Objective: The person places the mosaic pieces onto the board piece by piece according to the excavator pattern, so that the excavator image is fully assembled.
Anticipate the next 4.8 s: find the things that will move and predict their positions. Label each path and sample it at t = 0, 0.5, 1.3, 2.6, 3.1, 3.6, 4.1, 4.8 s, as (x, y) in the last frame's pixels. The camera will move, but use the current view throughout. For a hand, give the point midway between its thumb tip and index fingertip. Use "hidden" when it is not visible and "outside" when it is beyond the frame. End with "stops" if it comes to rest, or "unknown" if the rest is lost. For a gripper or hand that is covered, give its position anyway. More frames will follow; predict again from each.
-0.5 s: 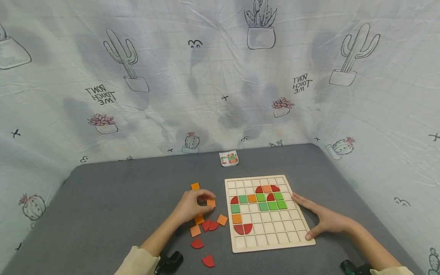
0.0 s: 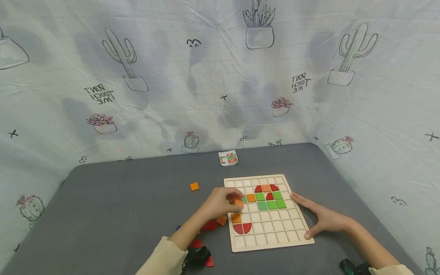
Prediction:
light orange square tile: (239, 203) (277, 202) (290, 202) stops
small blue tile: (178, 228) (178, 228) (178, 228) hidden hidden (176, 228) (178, 220) (180, 211)
left hand: (241, 206) (281, 204) (293, 204) (246, 202) (190, 232) (179, 233) (183, 209) (182, 213)

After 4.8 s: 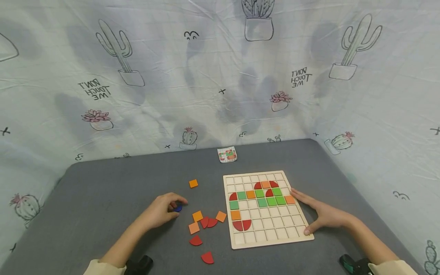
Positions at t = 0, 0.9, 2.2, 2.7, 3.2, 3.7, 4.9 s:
small blue tile: (178, 209) (181, 205) (187, 203) (234, 197) (273, 191) (286, 189) (287, 191)
left hand: (180, 210) (183, 208) (188, 205) (236, 199) (276, 194) (289, 191) (284, 189)

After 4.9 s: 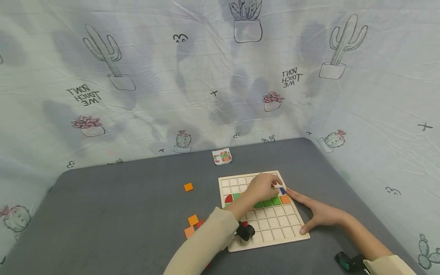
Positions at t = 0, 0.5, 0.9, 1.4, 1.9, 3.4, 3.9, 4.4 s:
red quarter-circle tile: (191, 245) (191, 245) (191, 245) (191, 245) (191, 245) (195, 243) (233, 229) (263, 221)
left hand: (279, 189) (243, 192) (206, 197) (194, 215) (193, 221) (198, 247) (235, 233) (265, 225)

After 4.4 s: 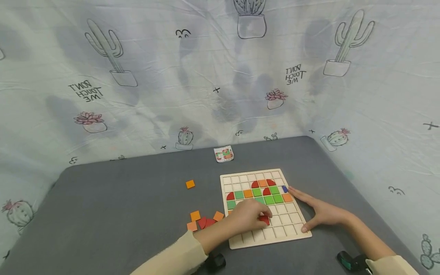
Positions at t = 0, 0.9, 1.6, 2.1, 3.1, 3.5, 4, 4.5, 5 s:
red quarter-circle tile: (206, 260) (206, 260) (206, 260) (203, 243) (198, 242) (200, 240) (200, 239) (200, 240) (203, 236)
left hand: (268, 223) (266, 224) (214, 252) (206, 251) (200, 250) (203, 244) (203, 245) (204, 244) (207, 238)

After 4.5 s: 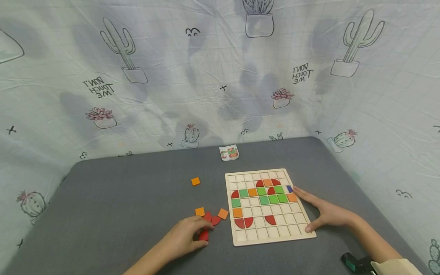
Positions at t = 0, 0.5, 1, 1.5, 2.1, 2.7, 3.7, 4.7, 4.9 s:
red quarter-circle tile: (204, 236) (207, 231) (234, 211) (262, 204) (267, 208) stops
left hand: (208, 239) (212, 233) (238, 213) (265, 206) (268, 209) (270, 211) (205, 212) (198, 213) (195, 211)

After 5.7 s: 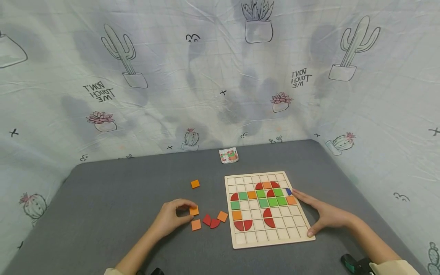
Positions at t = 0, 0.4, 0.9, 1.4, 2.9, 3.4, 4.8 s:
bright orange square tile: (194, 211) (200, 207) (236, 210) (269, 208) (276, 211) stops
left hand: (192, 214) (199, 211) (236, 212) (269, 212) (273, 213) (218, 219) (197, 231)

